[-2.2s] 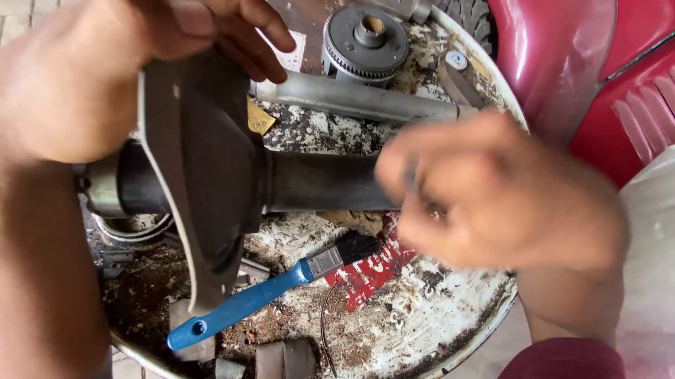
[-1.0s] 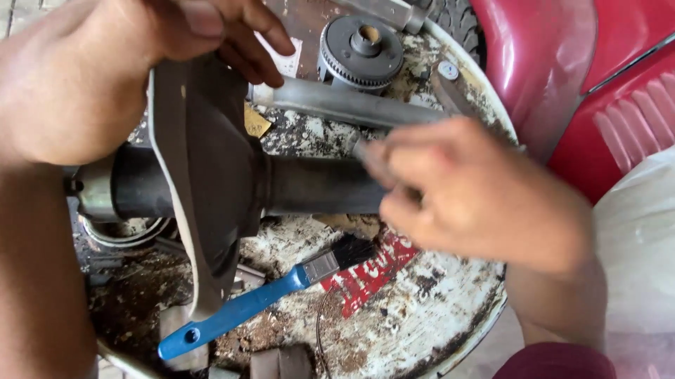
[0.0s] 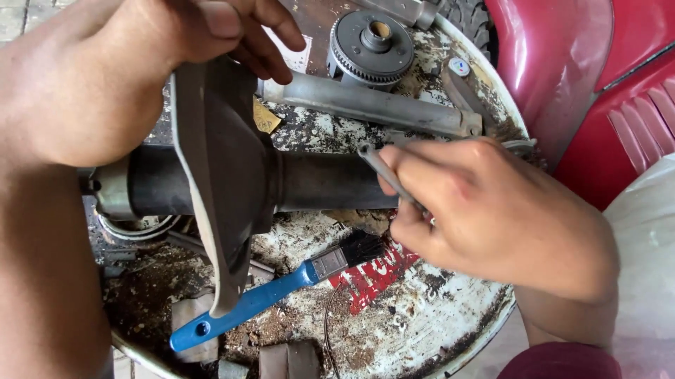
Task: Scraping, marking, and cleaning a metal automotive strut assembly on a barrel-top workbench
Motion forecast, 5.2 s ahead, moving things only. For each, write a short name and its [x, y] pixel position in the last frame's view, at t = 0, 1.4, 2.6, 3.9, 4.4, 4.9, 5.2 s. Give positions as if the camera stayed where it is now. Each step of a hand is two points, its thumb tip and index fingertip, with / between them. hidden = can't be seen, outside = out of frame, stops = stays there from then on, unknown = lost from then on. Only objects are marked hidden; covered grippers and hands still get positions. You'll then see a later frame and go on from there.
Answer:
dark metal strut assembly: [295, 181] [298, 180] [300, 184] [267, 144] [263, 121] stops
thin silver-handled wire brush: [411, 200] [490, 163] outside [350, 242] [340, 215] [323, 219] [313, 227]
left hand: [220, 34]/[289, 39] [222, 26]/[290, 54] [221, 24]/[273, 25] outside outside outside outside
right hand: [406, 199]/[399, 192] [466, 158]/[447, 167] [571, 263]/[575, 242] [306, 225]/[290, 206] [302, 213]/[298, 188] [293, 205]/[309, 213] [274, 208]/[279, 205]

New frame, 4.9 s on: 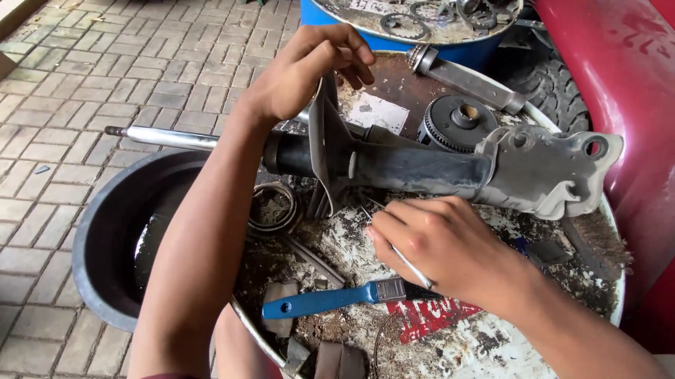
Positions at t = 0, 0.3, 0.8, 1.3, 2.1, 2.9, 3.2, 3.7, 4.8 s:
thin silver-handled wire brush: [394, 247] [386, 251] [397, 250] [388, 253] [398, 279] [386, 278] stops
right hand: [374, 230]/[385, 241] [360, 229]/[364, 228] [366, 228]/[374, 228] [367, 240]/[374, 244] [367, 262]/[375, 257] [367, 268]/[366, 261] [360, 264]/[362, 258] [375, 255]/[391, 274] [369, 260]/[365, 250]

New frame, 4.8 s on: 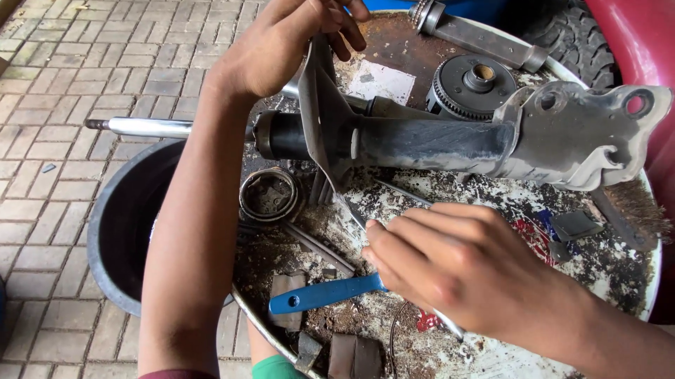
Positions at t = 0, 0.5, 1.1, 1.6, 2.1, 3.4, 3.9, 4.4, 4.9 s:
thin silver-handled wire brush: [399, 265] [399, 270] [386, 260] [382, 273] [387, 279] [396, 275] [397, 268] [410, 255] [409, 271]
right hand: [376, 249]/[371, 237] [377, 248]/[392, 265] [368, 247]/[381, 262] [350, 260]/[352, 243] [355, 262]/[362, 250] [361, 262]/[363, 245] [375, 257]/[365, 245] [375, 243]/[377, 210] [386, 249]/[379, 235]

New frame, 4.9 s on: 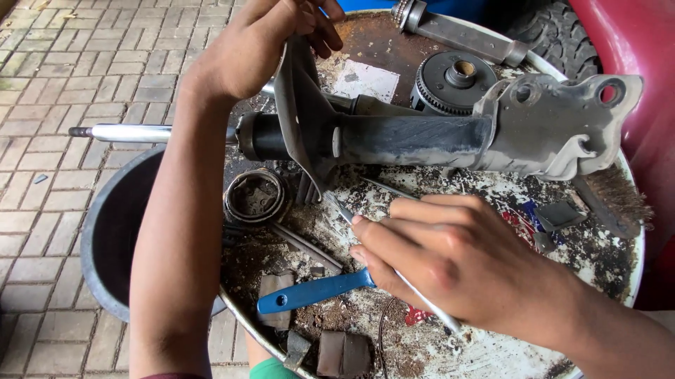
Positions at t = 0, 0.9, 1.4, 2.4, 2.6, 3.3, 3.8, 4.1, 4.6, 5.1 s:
thin silver-handled wire brush: [390, 263] [375, 268] [363, 262] [370, 267] [371, 267] [352, 280] [362, 266] [365, 266] [380, 244] [398, 236]
left hand: [307, 22]/[335, 27] [306, 22]/[336, 23] [307, 19]/[333, 34] [299, 8]/[330, 36] [305, 19]/[331, 53] [305, 15]/[328, 28] [307, 16]/[330, 30] [304, 16]/[331, 26] [304, 18]/[333, 22] [309, 23]/[333, 35]
right hand: [368, 242]/[360, 229] [347, 258]/[341, 231] [347, 258]/[336, 234] [352, 253]/[345, 243] [351, 256]/[342, 234] [320, 272]/[322, 243] [334, 254]/[323, 223] [335, 251]/[326, 224] [352, 234]/[340, 207] [368, 227]/[355, 202]

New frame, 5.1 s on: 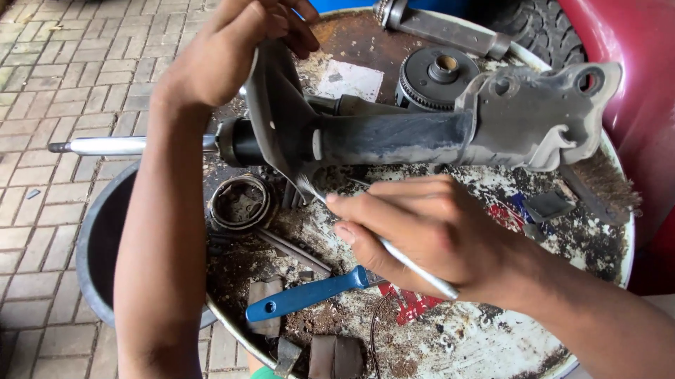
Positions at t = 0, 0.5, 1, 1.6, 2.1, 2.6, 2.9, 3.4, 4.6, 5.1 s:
thin silver-handled wire brush: [377, 238] [378, 222] [366, 242] [379, 229] [387, 206] [406, 215] [429, 198] [387, 222] [409, 193] [385, 210]
left hand: [280, 25]/[306, 36] [277, 26]/[311, 34] [276, 25]/[298, 43] [277, 24]/[308, 47] [280, 28]/[314, 32] [278, 29]/[308, 37] [279, 25]/[308, 42] [281, 27]/[319, 23] stops
right hand: [345, 230]/[332, 205] [346, 222]/[335, 193] [344, 236]/[367, 257] [348, 214]/[342, 216] [355, 191]/[357, 210] [391, 196]/[354, 191] [418, 175]/[373, 168] [356, 204]/[383, 239] [397, 172]/[356, 177] [361, 189]/[389, 222]

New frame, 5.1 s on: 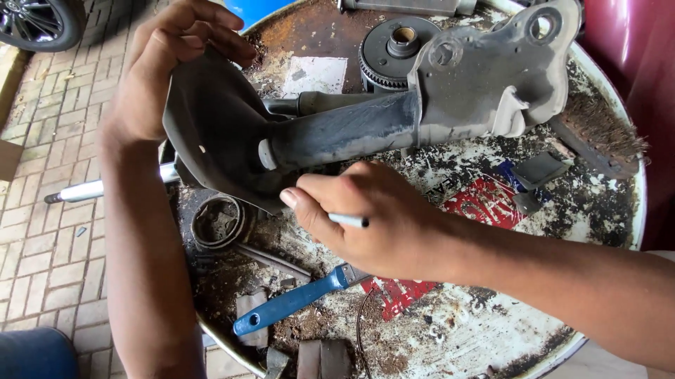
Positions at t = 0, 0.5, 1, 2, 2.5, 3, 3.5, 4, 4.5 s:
thin silver-handled wire brush: [322, 215] [336, 199] [325, 232] [324, 233] [333, 212] [328, 223] [339, 200] [323, 225] [322, 236]
right hand: [289, 199]/[331, 226] [311, 186]/[292, 197] [296, 220]/[335, 244] [286, 223]/[323, 243] [294, 196]/[305, 219] [291, 206]/[317, 232] [307, 182]/[306, 204] [288, 223]/[307, 243] [287, 227]/[311, 245]

